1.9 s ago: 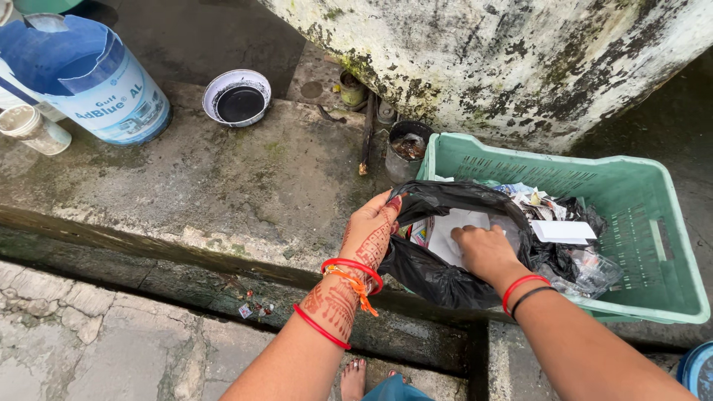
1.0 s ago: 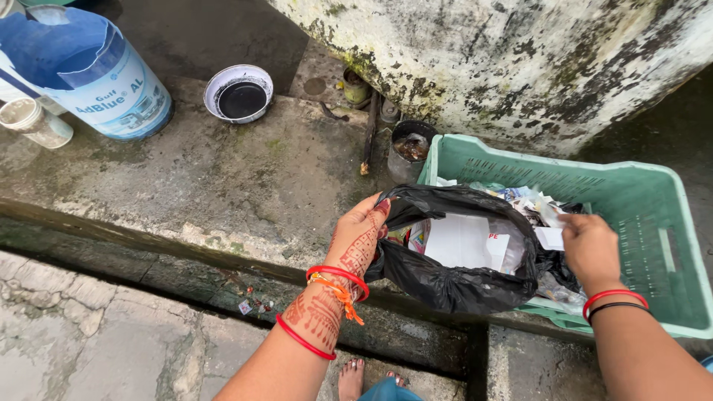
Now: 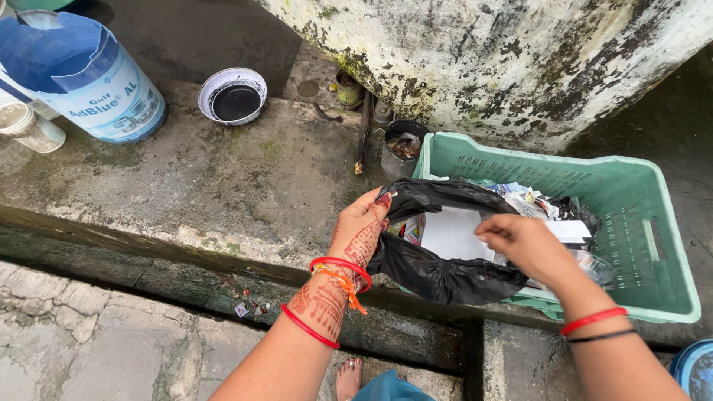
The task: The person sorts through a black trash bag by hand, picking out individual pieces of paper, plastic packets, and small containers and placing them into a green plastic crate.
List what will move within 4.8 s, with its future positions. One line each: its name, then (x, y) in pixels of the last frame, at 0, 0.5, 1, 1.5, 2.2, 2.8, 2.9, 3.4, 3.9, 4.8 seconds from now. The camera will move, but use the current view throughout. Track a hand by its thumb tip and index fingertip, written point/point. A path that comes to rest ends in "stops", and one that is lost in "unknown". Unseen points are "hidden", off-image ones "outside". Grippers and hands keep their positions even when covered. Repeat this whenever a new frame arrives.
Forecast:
black plastic trash bag: (448, 243) (446, 247) (446, 250) (448, 246) (448, 246) (445, 238) (446, 240) (459, 233) (464, 228) (468, 224)
white carton with red dot: (451, 232) (448, 232) (449, 236) (451, 233) (486, 238) (580, 176) (561, 195) (559, 184) (540, 193) (548, 188)
white packet with red lettering: (489, 239) (490, 237) (489, 241) hidden hidden (480, 236) (482, 239) (488, 228) (488, 229) (492, 224)
yellow and blue striped packet: hidden hidden hidden hidden (427, 238) (431, 234) (435, 237) (443, 231) (444, 226) (447, 220)
left hand: (388, 195)/(392, 188) (390, 200)/(396, 192) (389, 201)/(397, 195) (389, 203)/(396, 197) (384, 200)/(387, 194) (372, 194)/(377, 189) (376, 194)/(381, 191) (391, 190)/(397, 183) (408, 178)/(413, 170) (412, 173)/(418, 165)
right hand: (484, 238)/(480, 232) (448, 274)/(446, 260) (458, 278)/(455, 275) (466, 255)/(466, 252) (520, 229)/(506, 228) (598, 204)/(596, 195) (578, 210)/(579, 203) (588, 223)/(585, 223) (558, 230)/(558, 232) (557, 246)/(555, 224)

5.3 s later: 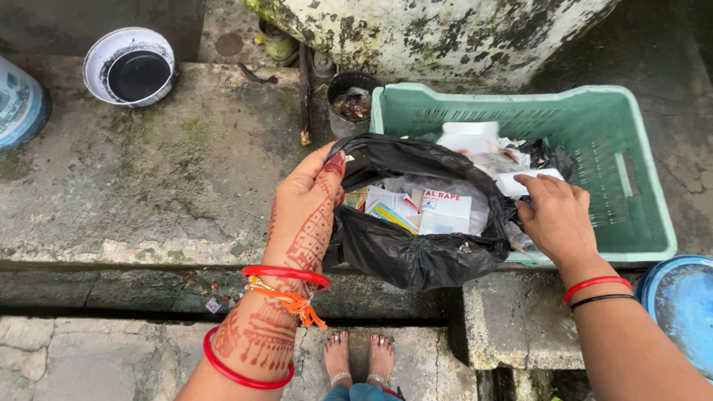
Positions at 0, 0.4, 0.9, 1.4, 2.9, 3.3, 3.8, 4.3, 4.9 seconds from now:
black plastic trash bag: (421, 214) (416, 218) (413, 221) (413, 225) (407, 220) stops
white packet with red lettering: (444, 213) (446, 215) (444, 219) (428, 216) (498, 179) (500, 174) (500, 174) (500, 174) hidden
yellow and blue striped packet: (392, 212) (391, 212) (388, 217) (384, 219) (380, 216) (382, 220) (384, 214) (387, 204) (516, 177)
left hand: (340, 158)/(350, 147) (338, 163)/(346, 150) (342, 168)/(350, 156) (345, 175)/(349, 163) (334, 171)/(340, 160) (340, 172)/(346, 161) (345, 177)/(350, 168) (342, 174)/(348, 164) (337, 172)/(345, 161)
right hand: (519, 206)/(518, 179) (544, 193)/(550, 166) (466, 205)/(466, 192) (434, 248)/(438, 192) (499, 205)/(505, 184) (460, 194)/(463, 186) (404, 236)/(401, 200) (408, 219)/(402, 209) (539, 172)/(536, 163)

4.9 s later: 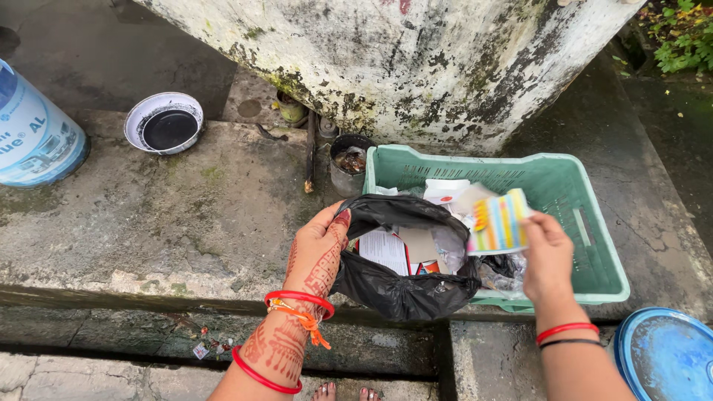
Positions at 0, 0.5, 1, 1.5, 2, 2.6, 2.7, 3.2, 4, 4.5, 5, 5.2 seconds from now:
yellow and blue striped packet: (498, 223) (480, 228) (480, 228) (480, 228) (480, 228) (480, 228) (480, 228) hidden hidden hidden hidden hidden
white sachet with red edges: (383, 251) (387, 250) (388, 253) (384, 253) (404, 247) (521, 208) (507, 206) (488, 221) stops
small yellow and blue striped packet: hidden hidden hidden hidden hidden hidden hidden hidden (423, 266) (441, 239) (487, 232) (488, 234)
right hand: (521, 221)/(518, 214) (511, 246)/(516, 240) (475, 222)/(476, 217) (404, 262)/(399, 244) (430, 243)/(432, 234) (540, 229)/(542, 218) (526, 233)/(527, 223) (498, 240)/(499, 233) (420, 271)/(420, 259) (461, 235)/(456, 230) (523, 228)/(504, 230) (520, 229)/(502, 229)

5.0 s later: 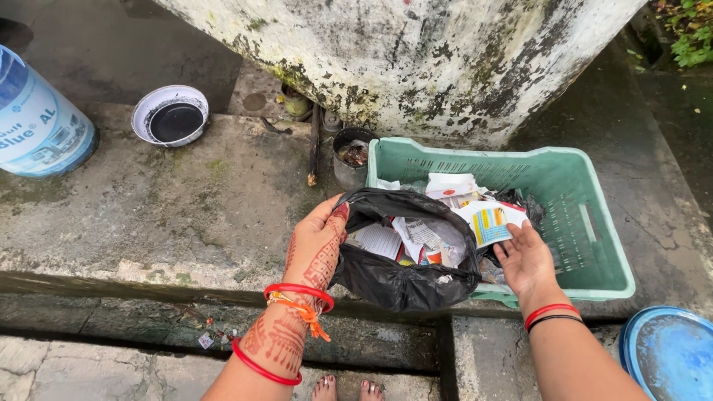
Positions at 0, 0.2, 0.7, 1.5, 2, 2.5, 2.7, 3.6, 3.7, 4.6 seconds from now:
crumpled printed paper scrap: (413, 237) (415, 237) (413, 237) (415, 234) (432, 242) (424, 225) (426, 233) (526, 205) (518, 211) hidden
right hand: (528, 222)/(509, 224) (525, 223)/(507, 223) (514, 221)/(500, 220) (427, 261)/(419, 251) (427, 256)/(429, 231) (432, 252)/(429, 227) (431, 250)/(426, 228) (546, 212)/(537, 215) (541, 213)/(532, 217) (422, 248)/(425, 228)

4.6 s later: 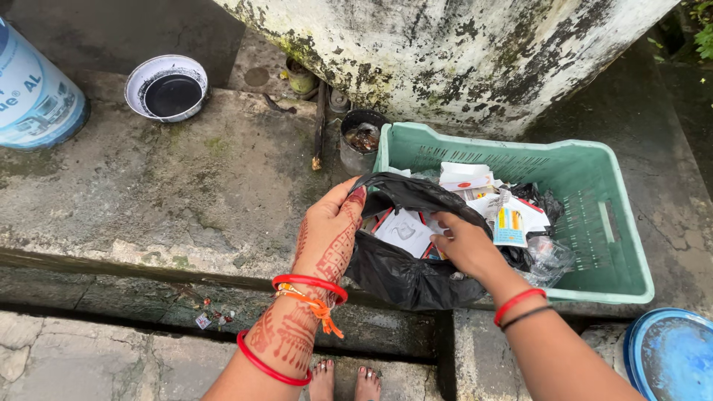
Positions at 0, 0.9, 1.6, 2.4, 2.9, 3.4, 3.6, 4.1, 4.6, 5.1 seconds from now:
red-edged white sachet with picture: (404, 232) (524, 207) (526, 217) (493, 218) stops
small orange and blue packet: hidden hidden hidden hidden hidden (426, 259) (426, 257) (423, 257) (440, 224) (537, 191)
right hand: (433, 239)/(436, 218) (551, 224)/(553, 215) (533, 243)/(538, 238) (516, 220)/(518, 216) (467, 227)/(466, 227) (447, 287)/(445, 274) (457, 265)/(451, 255) (439, 261)/(442, 254) (440, 254)/(442, 240) (532, 232)/(538, 214)

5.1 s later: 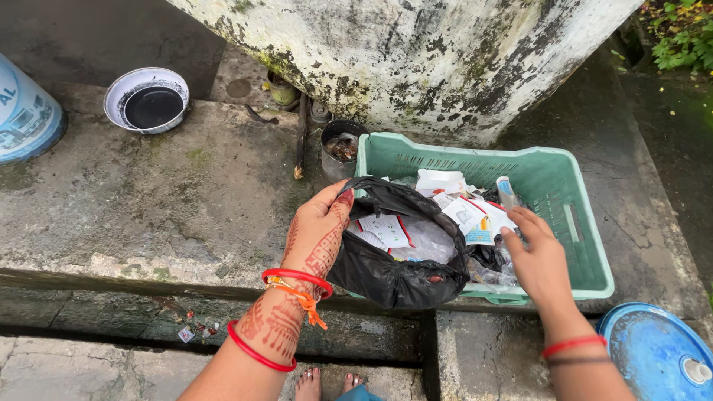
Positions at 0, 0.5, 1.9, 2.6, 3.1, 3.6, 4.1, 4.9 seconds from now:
small orange and blue packet: (507, 194) (476, 221) (476, 217) (476, 217) (476, 217) hidden hidden hidden
torn red-edged white sachet: (387, 231) (387, 231) (391, 227) (422, 245) (510, 190) (484, 218) stops
right hand: (505, 232)/(510, 215) (477, 251)/(479, 231) (417, 258)/(416, 238) (454, 241)/(450, 228) (527, 225)/(531, 218) (505, 243)/(504, 241) (507, 237)/(505, 241) (445, 220)/(444, 221)

